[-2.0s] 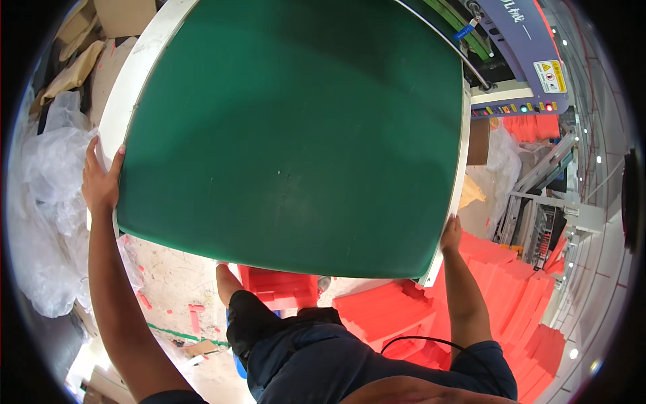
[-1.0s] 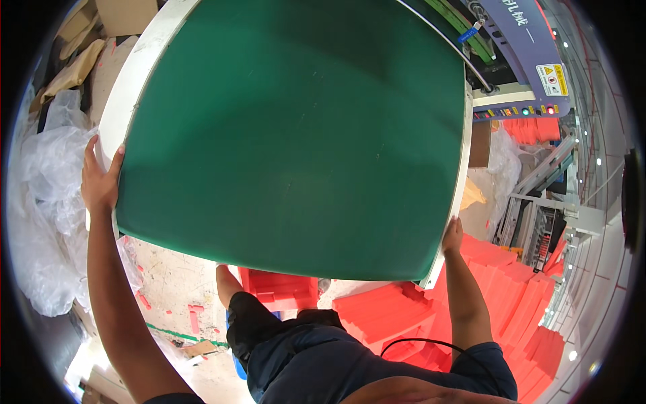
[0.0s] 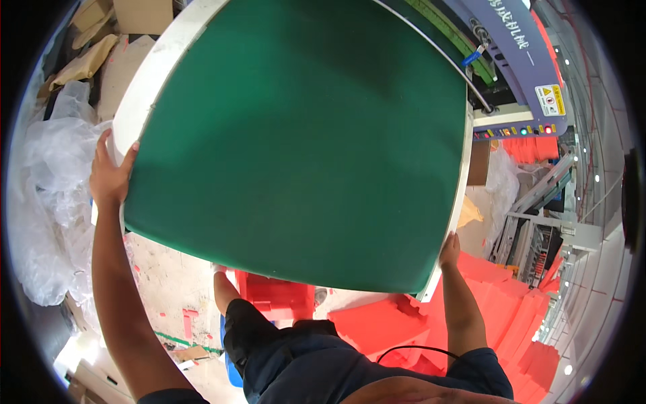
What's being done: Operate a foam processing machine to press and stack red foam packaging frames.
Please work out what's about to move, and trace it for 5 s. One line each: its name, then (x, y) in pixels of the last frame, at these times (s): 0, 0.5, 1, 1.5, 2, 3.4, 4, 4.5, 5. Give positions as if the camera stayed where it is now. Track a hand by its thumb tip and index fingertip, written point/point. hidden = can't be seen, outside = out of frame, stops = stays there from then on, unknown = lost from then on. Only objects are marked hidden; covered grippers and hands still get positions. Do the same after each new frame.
red foam frame: (275, 293) (275, 293) (275, 293) (275, 293) (275, 293) (275, 293) (275, 293) (275, 293) (321, 318)
left hand: (133, 145)/(107, 130) (135, 147)/(108, 132) (138, 144)/(111, 128) (139, 143)/(110, 128) (140, 141)/(111, 125) (130, 151)/(106, 135) (123, 133)/(105, 125) (118, 119)/(102, 116) (130, 126)/(99, 122)
right hand: (452, 232)/(447, 232) (453, 231)/(448, 233) (460, 228)/(454, 233) (459, 228)/(452, 232) (462, 230)/(457, 232) (451, 222)/(447, 228) (431, 257)/(416, 251) (277, 315)/(275, 302) (334, 355)/(333, 334)

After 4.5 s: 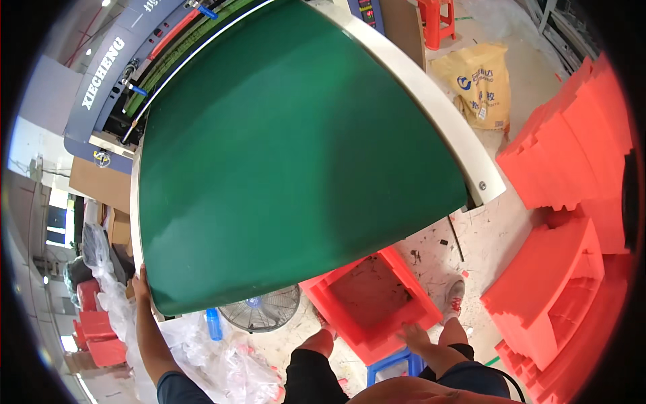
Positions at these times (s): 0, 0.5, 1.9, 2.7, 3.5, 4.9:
red foam frame: (369, 301) (372, 325) (219, 122) (203, 60) stops
left hand: (142, 262)/(141, 269) (151, 262)/(141, 273) (156, 269)/(143, 273) (160, 269)/(150, 273) (168, 286)/(159, 288) (333, 373)/(338, 359)
right hand: (407, 342)/(396, 330) (444, 366)/(427, 338) (299, 193)/(269, 152) (345, 205)/(330, 147) (437, 166)/(477, 150) (414, 375)/(417, 370)

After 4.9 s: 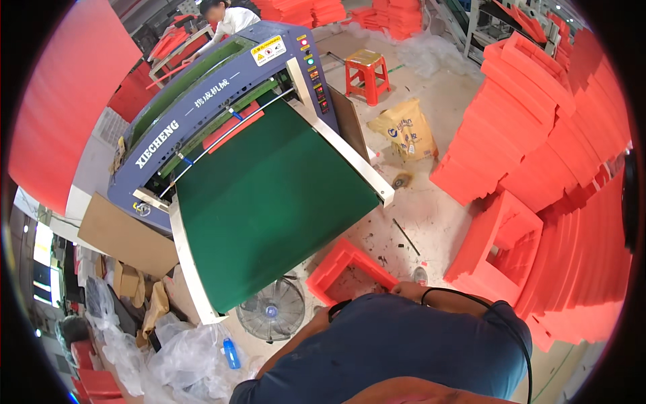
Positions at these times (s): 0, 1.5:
left hand: (341, 316)/(342, 309) (305, 297)/(312, 303)
right hand: (390, 301)/(392, 301) (419, 292)/(422, 303)

